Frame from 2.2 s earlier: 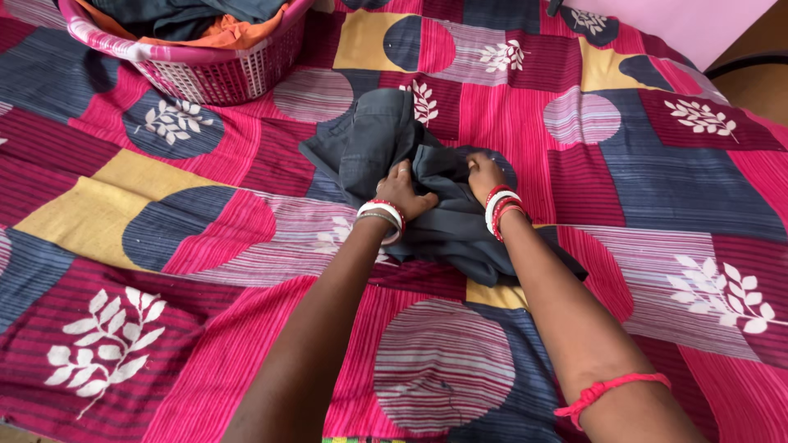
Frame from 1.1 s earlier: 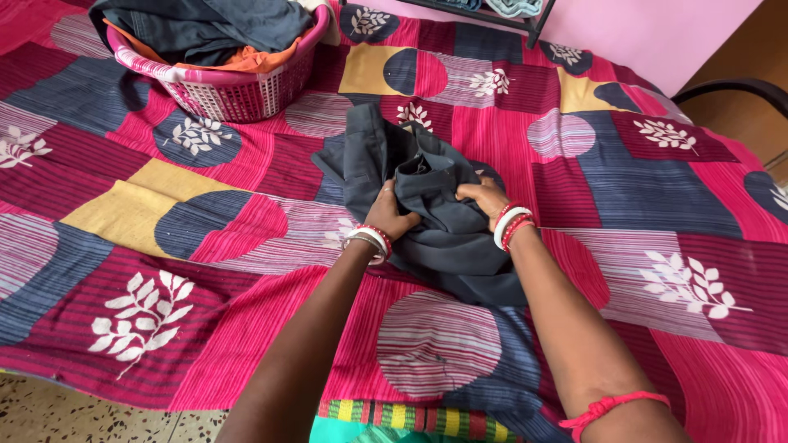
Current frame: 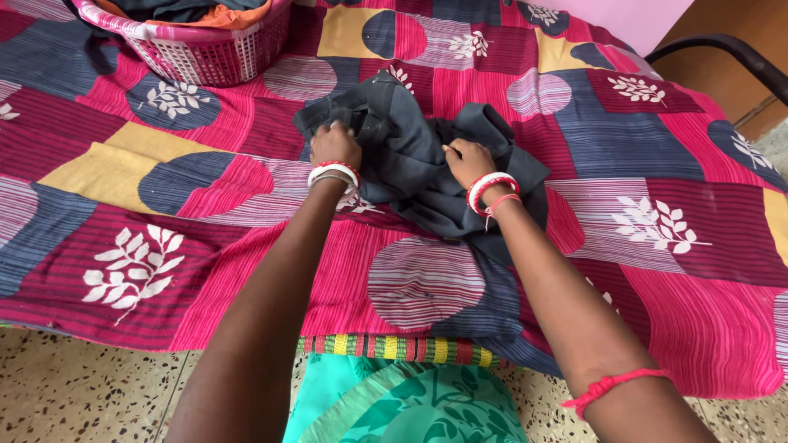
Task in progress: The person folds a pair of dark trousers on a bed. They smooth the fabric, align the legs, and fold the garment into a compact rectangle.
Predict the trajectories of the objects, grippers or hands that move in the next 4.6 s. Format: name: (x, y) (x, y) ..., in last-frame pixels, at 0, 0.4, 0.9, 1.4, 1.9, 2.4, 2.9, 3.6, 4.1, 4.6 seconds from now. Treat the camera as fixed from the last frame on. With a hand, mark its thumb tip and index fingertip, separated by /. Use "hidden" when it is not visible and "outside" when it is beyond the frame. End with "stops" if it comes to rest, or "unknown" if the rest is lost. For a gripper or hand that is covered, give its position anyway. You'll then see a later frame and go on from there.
dark grey trousers: (416, 162) (438, 166) (428, 167) (425, 166) (430, 162) (429, 162) (420, 70) (426, 149) (426, 156) (431, 154)
left hand: (352, 131)/(343, 129) (451, 195)/(446, 144) (371, 155)/(362, 122) (378, 183)/(374, 138) (366, 175)/(370, 148) (365, 175)/(368, 161) (319, 56)/(323, 18) (366, 179)/(355, 158) (365, 192)/(364, 151) (343, 148)/(354, 136)
right hand: (445, 150)/(448, 153) (473, 181)/(478, 142) (493, 184)/(495, 158) (450, 213)/(462, 156) (461, 210)/(498, 154) (464, 214)/(495, 190) (495, 79)/(537, 40) (500, 180)/(529, 127) (450, 183)/(437, 130) (481, 161)/(464, 152)

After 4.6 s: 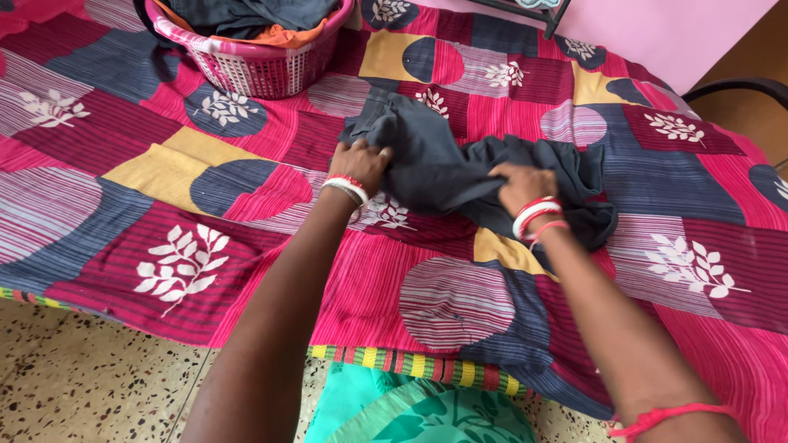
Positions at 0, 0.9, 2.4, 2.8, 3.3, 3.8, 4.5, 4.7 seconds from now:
dark grey trousers: (462, 175) (474, 173) (449, 154) (451, 172) (447, 175) (446, 171) (452, 122) (460, 92)
left hand: (378, 164)/(388, 153) (445, 158)/(454, 138) (356, 105)/(341, 105) (410, 189)/(398, 147) (419, 180)/(400, 150) (406, 181)/(392, 153) (386, 99)/(389, 90) (377, 67)/(383, 55)
right hand: (510, 185)/(494, 175) (445, 172)/(451, 142) (490, 152)/(510, 107) (496, 192)/(503, 157) (508, 222)/(517, 158) (511, 211)/(547, 147) (548, 135)/(582, 102) (560, 106)/(601, 66)

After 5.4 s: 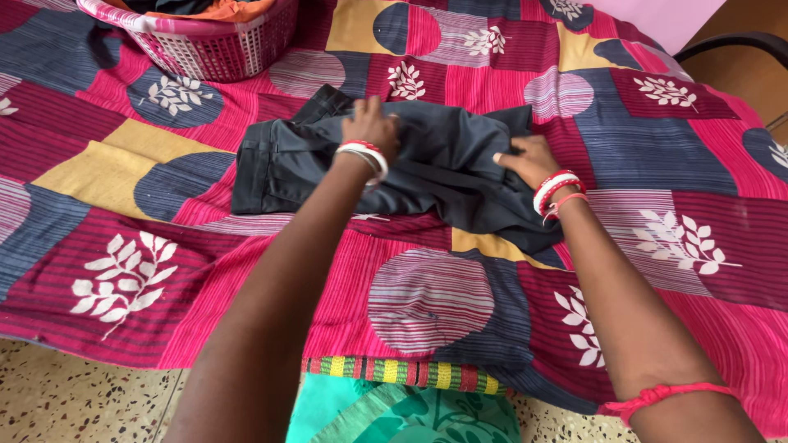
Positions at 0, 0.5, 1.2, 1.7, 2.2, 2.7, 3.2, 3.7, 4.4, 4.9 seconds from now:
dark grey trousers: (412, 162) (405, 165) (403, 162) (401, 157) (435, 152) (429, 160) (425, 163) (428, 162) (432, 170) (434, 165)
left hand: (393, 133)/(393, 118) (424, 197)/(425, 148) (425, 199)/(423, 152) (423, 199)/(420, 157) (425, 196)/(419, 154) (418, 141)/(402, 116) (416, 188)/(399, 158) (396, 187)/(389, 157) (394, 196)/(371, 179) (374, 227)/(371, 186)
right hand: (495, 160)/(503, 150) (501, 152)/(506, 143) (517, 181)/(519, 172) (493, 179)/(489, 163) (594, 109)/(622, 91) (581, 130)/(635, 106) (480, 184)/(476, 173) (511, 174)/(507, 173) (487, 205)/(498, 197) (479, 227)/(477, 211)

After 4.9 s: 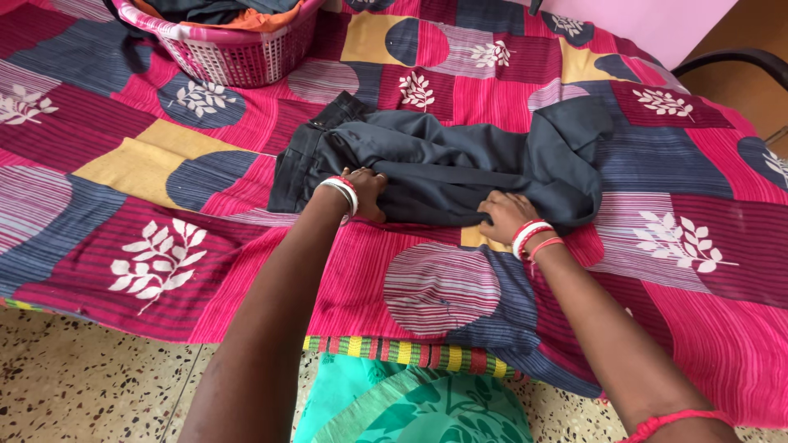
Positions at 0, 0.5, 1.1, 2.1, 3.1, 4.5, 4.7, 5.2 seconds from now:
dark grey trousers: (441, 166) (450, 158) (451, 171) (451, 163) (471, 178) (477, 183) (479, 184) (468, 171)
left hand: (384, 223)/(381, 185) (353, 172)/(358, 157) (359, 155)/(364, 146) (395, 201)/(382, 146) (399, 198)/(396, 179) (365, 169)/(339, 159) (366, 168)/(342, 164) (349, 133)/(337, 129)
right hand: (483, 225)/(481, 210) (529, 157)/(526, 149) (519, 188)/(506, 172) (472, 187)/(479, 168) (544, 183)/(526, 174) (430, 185)/(439, 157) (436, 184)/(444, 162) (473, 129)/(465, 115)

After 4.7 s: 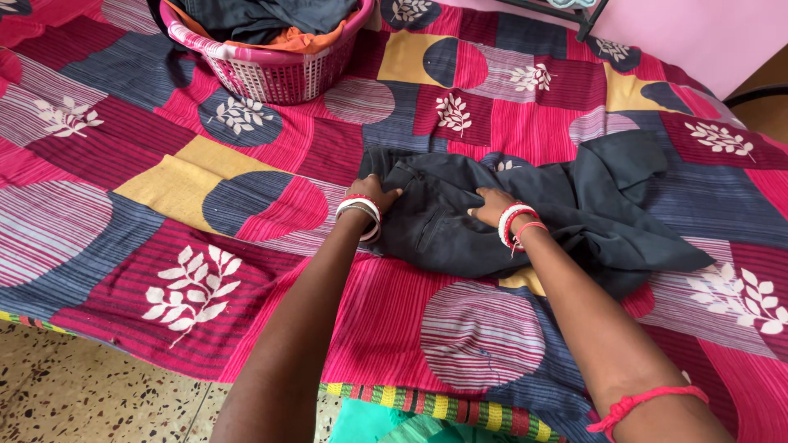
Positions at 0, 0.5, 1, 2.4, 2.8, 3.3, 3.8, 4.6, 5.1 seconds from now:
dark grey trousers: (517, 215) (508, 204) (510, 204) (510, 212) (512, 215) (524, 222) (530, 197) (508, 217) (501, 212)
left hand: (400, 193)/(375, 186) (387, 158)/(374, 153) (371, 182)/(356, 166) (406, 175)/(390, 144) (406, 177)/(408, 155) (440, 163)/(462, 145) (438, 100)/(458, 70) (475, 184)/(476, 170) (446, 161)/(457, 150)
right hand: (470, 212)/(479, 189) (515, 160)/(508, 145) (463, 188)/(459, 169) (454, 209)/(457, 182) (466, 215)/(471, 190) (481, 186)/(492, 126) (528, 135)/(545, 115) (477, 203)/(488, 183) (526, 212)/(525, 180)

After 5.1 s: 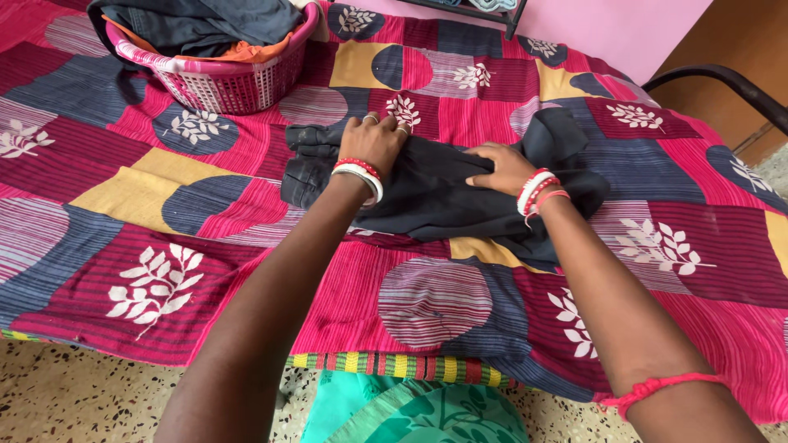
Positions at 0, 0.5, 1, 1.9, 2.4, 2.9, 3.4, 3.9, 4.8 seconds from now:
dark grey trousers: (446, 185) (444, 179) (435, 177) (413, 170) stops
left hand: (389, 142)/(398, 131) (374, 129)/(385, 115) (358, 120)/(364, 103) (302, 117)/(301, 105) (424, 190)/(429, 133) (402, 141)/(406, 131) (391, 144)/(396, 135) (387, 154)/(393, 141) (379, 148)/(386, 132)
right hand: (469, 183)/(465, 155) (501, 137)/(507, 137) (485, 181)/(478, 166) (478, 145)/(474, 139) (459, 155)/(457, 151) (464, 179)/(468, 165) (488, 187)/(495, 178) (475, 171)/(472, 153) (489, 182)/(496, 166)

